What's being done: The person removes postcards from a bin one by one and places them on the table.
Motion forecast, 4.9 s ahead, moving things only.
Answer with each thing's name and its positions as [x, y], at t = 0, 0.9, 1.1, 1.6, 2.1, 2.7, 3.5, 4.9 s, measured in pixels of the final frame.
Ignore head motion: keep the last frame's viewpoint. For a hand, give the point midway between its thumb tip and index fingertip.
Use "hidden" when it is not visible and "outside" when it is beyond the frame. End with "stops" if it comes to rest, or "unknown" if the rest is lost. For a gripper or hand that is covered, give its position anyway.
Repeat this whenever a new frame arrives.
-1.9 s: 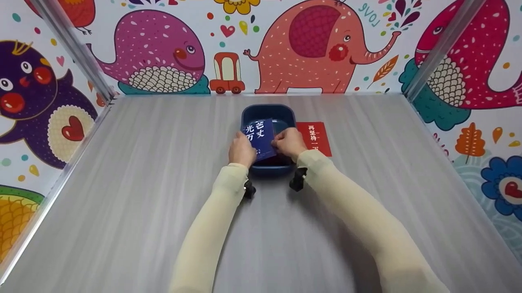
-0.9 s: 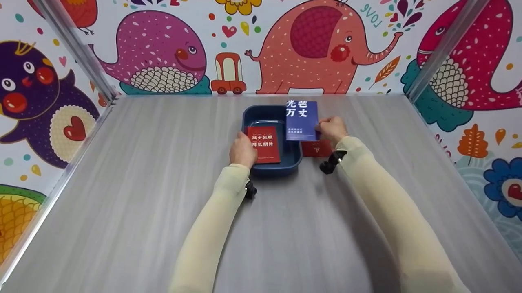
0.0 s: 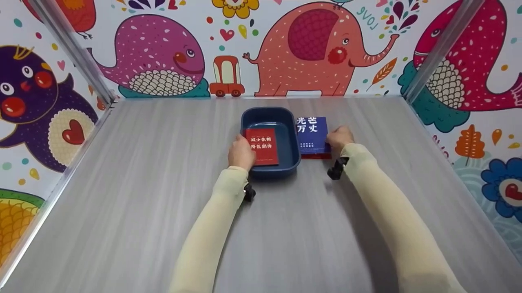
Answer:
right hand: [329, 143] [333, 146] [332, 147] [331, 147] [332, 147] [333, 147] [289, 134] [270, 156]

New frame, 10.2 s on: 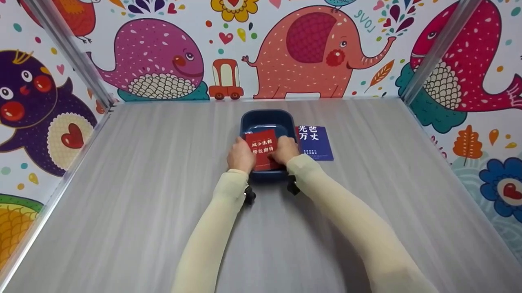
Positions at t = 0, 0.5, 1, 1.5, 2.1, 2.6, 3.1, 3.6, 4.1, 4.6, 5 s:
red postcard with eight white characters: [263, 149] [262, 147] [261, 145] [270, 132] [292, 126] [309, 128] [314, 139] stops
right hand: [272, 155] [272, 154] [271, 150] [282, 135] [304, 133] [321, 138] [330, 143] [336, 144] [333, 146] stops

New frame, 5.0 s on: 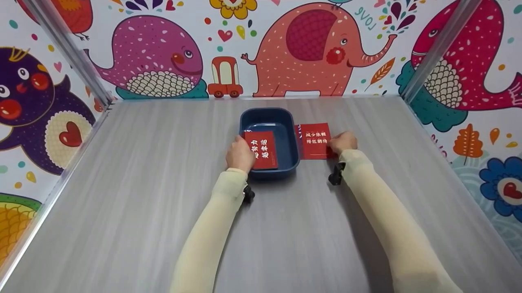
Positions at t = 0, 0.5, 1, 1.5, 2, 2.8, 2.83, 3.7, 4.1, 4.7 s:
right hand: [330, 147] [330, 148] [331, 147] [333, 138] [289, 130] [270, 157] [269, 157] [270, 159] [271, 157] [274, 152]

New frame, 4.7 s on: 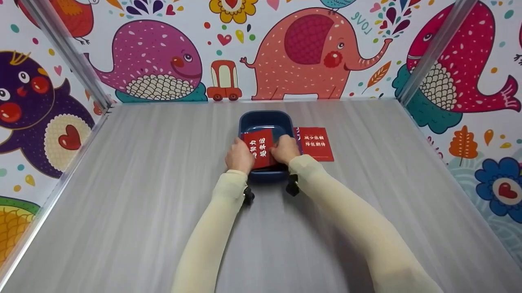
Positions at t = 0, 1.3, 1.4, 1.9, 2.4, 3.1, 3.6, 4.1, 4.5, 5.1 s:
red postcard with six bold white characters: [259, 149] [275, 136] [280, 134] [297, 133] [319, 137] [318, 143] stops
right hand: [273, 154] [287, 138] [292, 137] [311, 140] [334, 143] [335, 145] [329, 149] stops

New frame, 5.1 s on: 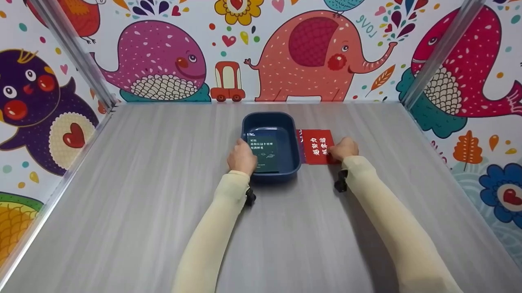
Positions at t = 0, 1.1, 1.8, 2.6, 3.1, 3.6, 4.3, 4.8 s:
right hand: [333, 153] [302, 142] [273, 157] [269, 163] [268, 163] [270, 161] [277, 157] [274, 156]

